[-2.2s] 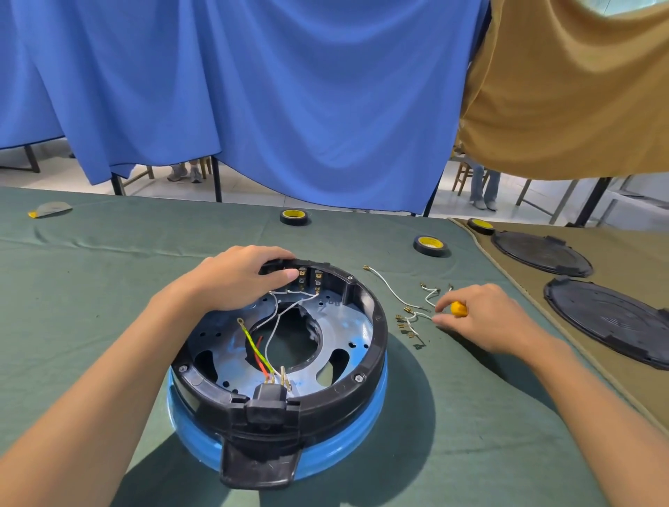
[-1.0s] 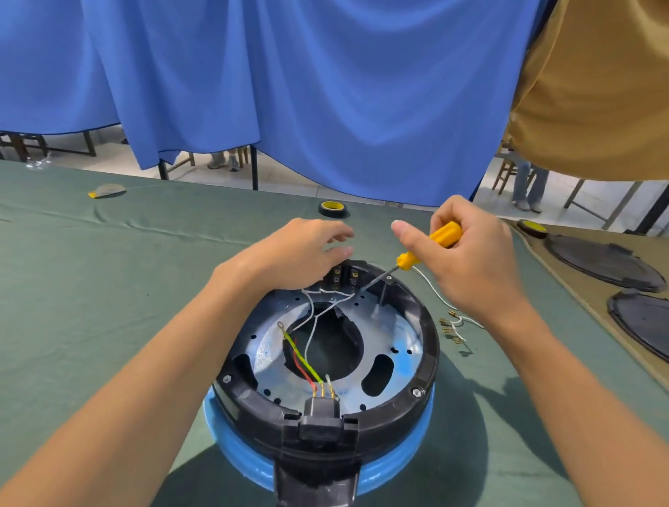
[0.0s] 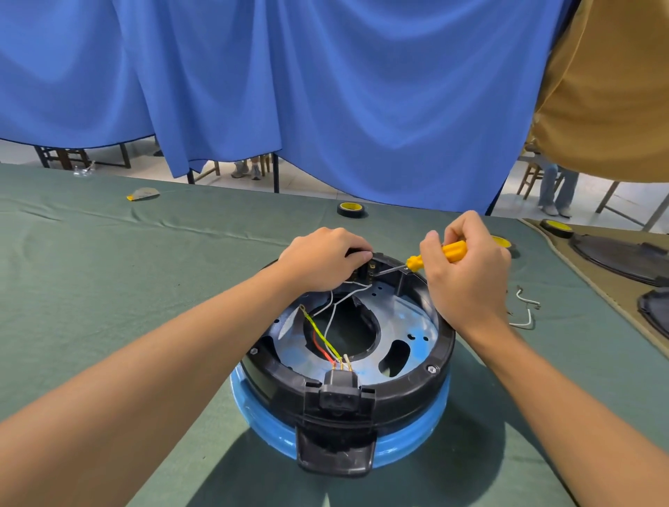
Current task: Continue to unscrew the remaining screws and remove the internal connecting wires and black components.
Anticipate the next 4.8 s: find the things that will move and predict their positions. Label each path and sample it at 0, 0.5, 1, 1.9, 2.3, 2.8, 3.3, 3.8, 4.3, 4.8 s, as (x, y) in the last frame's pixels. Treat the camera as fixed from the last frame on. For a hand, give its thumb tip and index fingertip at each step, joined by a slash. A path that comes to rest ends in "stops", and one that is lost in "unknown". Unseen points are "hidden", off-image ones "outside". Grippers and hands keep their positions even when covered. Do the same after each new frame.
yellow-handled screwdriver: (420, 261) (417, 248) (420, 257) (406, 233) (413, 257) (396, 248) (380, 240) (416, 274) (416, 248) (414, 242)
left hand: (368, 247)/(373, 253) (367, 246)/(369, 258) (368, 244)/(372, 255) (368, 245)/(361, 260) (370, 245)/(376, 248) (350, 248)/(350, 267) (368, 246)/(368, 271) (371, 246)/(379, 247) stops
right hand: (429, 229)/(444, 248) (429, 222)/(447, 227) (434, 228)/(450, 241) (415, 203)/(425, 206) (409, 217)/(422, 245) (382, 249)/(393, 271) (372, 205)/(397, 216) (416, 238)/(419, 273) (426, 225)/(440, 247) (425, 220)/(450, 223)

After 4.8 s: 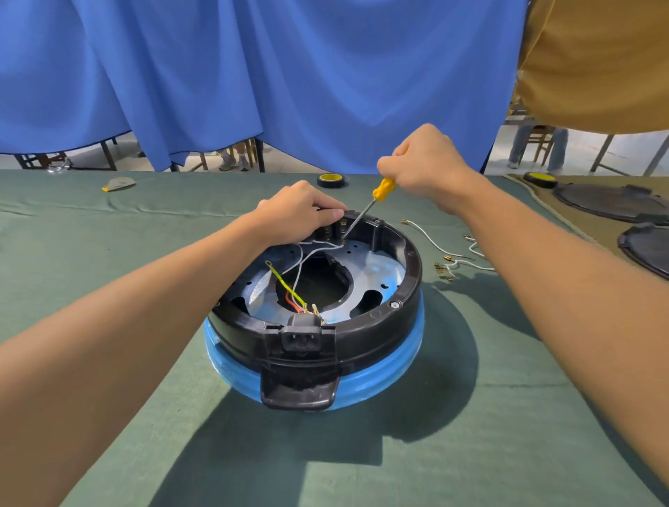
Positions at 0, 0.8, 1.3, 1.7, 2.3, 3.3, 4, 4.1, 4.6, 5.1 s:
yellow-handled screwdriver: (382, 192) (380, 203) (369, 211) (360, 208) (357, 183) (359, 190) (356, 185) (360, 184) (353, 180) (358, 187)
left hand: (339, 207)/(349, 208) (327, 206)/(336, 201) (326, 206)/(332, 209) stops
right hand: (392, 169)/(414, 166) (390, 164)/(407, 196) (379, 167)/(393, 207) (356, 166)/(372, 200) (362, 156)/(379, 155) (346, 172)/(360, 186) (355, 169)/(372, 177) (361, 172)/(376, 174) (353, 160)/(363, 163) (358, 169)/(370, 183)

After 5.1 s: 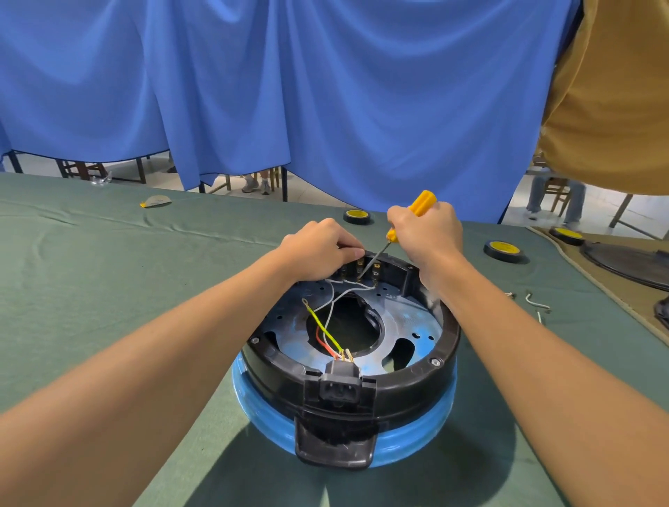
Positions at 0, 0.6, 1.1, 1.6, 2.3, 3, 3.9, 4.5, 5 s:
yellow-handled screwdriver: (395, 233) (396, 237) (385, 245) (395, 239) (393, 254) (411, 243) (385, 248) (373, 255) (379, 242)
left hand: (361, 246)/(367, 248) (363, 247)/(368, 248) (363, 246)/(369, 249) (363, 247)/(368, 248) (364, 246)/(369, 249) (364, 246)/(370, 247) (328, 253)/(349, 249) (331, 250)/(343, 254) (332, 254)/(345, 253)
right hand: (397, 217)/(408, 231) (388, 223)/(392, 238) (379, 228)/(385, 249) (395, 221)/(403, 248) (380, 227)/(398, 259) (406, 225)/(408, 251) (383, 220)/(377, 252) (367, 230)/(364, 258) (382, 225)/(377, 250)

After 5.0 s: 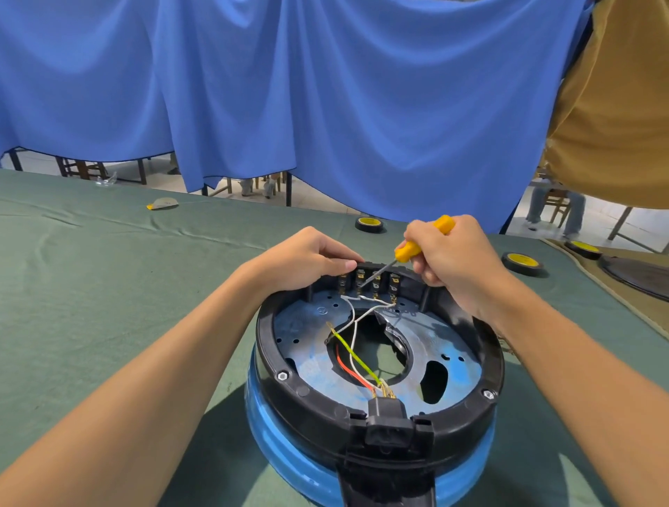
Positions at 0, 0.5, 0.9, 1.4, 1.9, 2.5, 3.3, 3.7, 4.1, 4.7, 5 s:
yellow-handled screwdriver: (406, 252) (405, 247) (398, 239) (410, 268) (408, 267) (414, 264) (412, 268) (410, 270) (410, 268) (421, 258) (411, 262)
right hand: (409, 235)/(404, 261) (410, 229)/(415, 246) (402, 225)/(408, 231) (410, 243)/(401, 271) (406, 241)/(399, 269) (417, 243)/(405, 267) (413, 246)/(403, 272) (411, 247)/(402, 273) (413, 245)/(401, 269) (425, 240)/(413, 264) (413, 244)/(400, 265)

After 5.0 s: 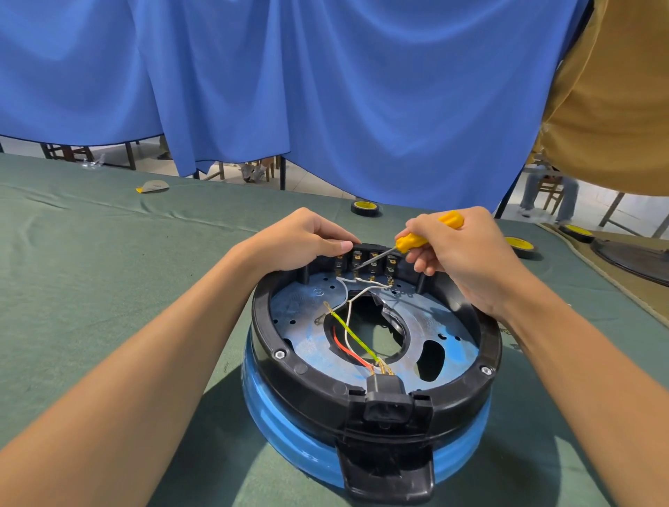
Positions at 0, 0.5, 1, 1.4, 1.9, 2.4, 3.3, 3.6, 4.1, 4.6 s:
black and blue electric pot: (372, 367) (374, 366) (373, 365) (374, 366) (366, 331) (353, 300) (350, 311) (337, 307) (341, 305) (349, 314)
yellow-handled screwdriver: (409, 243) (410, 247) (415, 244) (438, 224) (434, 218) (430, 240) (468, 243) (438, 228) (481, 232) (477, 277)
left hand: (350, 243)/(363, 244) (350, 244)/(362, 244) (350, 243)/(363, 243) (350, 244)/(361, 244) (323, 227)/(332, 228) (288, 232)/(289, 238) (377, 278)/(379, 259) (381, 266)/(387, 263) (433, 314)/(387, 251) (461, 292)/(390, 275)
right hand: (411, 223)/(398, 245) (410, 225)/(403, 252) (417, 225)/(408, 251) (435, 193)/(430, 230) (427, 198)/(424, 219) (404, 205)/(397, 212) (454, 218)/(451, 223) (424, 218)/(423, 215) (472, 225)/(479, 229) (469, 270)/(466, 269)

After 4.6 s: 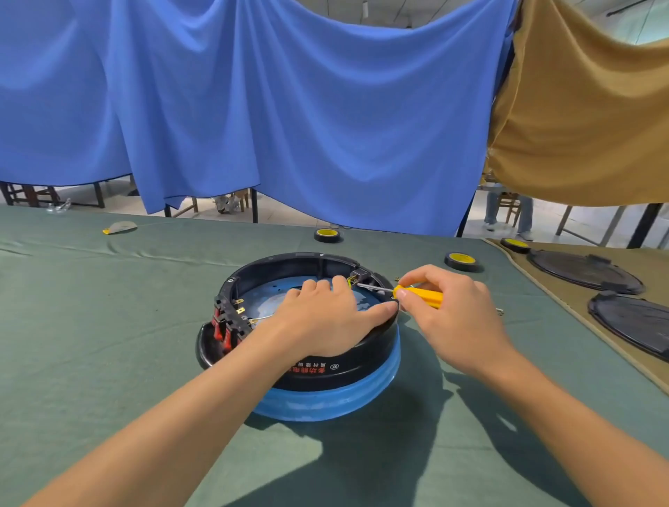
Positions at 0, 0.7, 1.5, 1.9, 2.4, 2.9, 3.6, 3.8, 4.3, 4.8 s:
left hand: (394, 307)/(341, 296) (363, 331)/(338, 298) (359, 331)/(348, 289) (352, 328)/(342, 258) (354, 328)/(368, 265) stops
right hand: (398, 287)/(396, 287) (388, 291)/(390, 298) (395, 276)/(390, 295) (401, 284)/(395, 298) (399, 282)/(402, 302) (400, 284)/(410, 308) (395, 283)/(399, 299) (399, 284)/(407, 309) (401, 274)/(418, 301) (398, 282)/(395, 297)

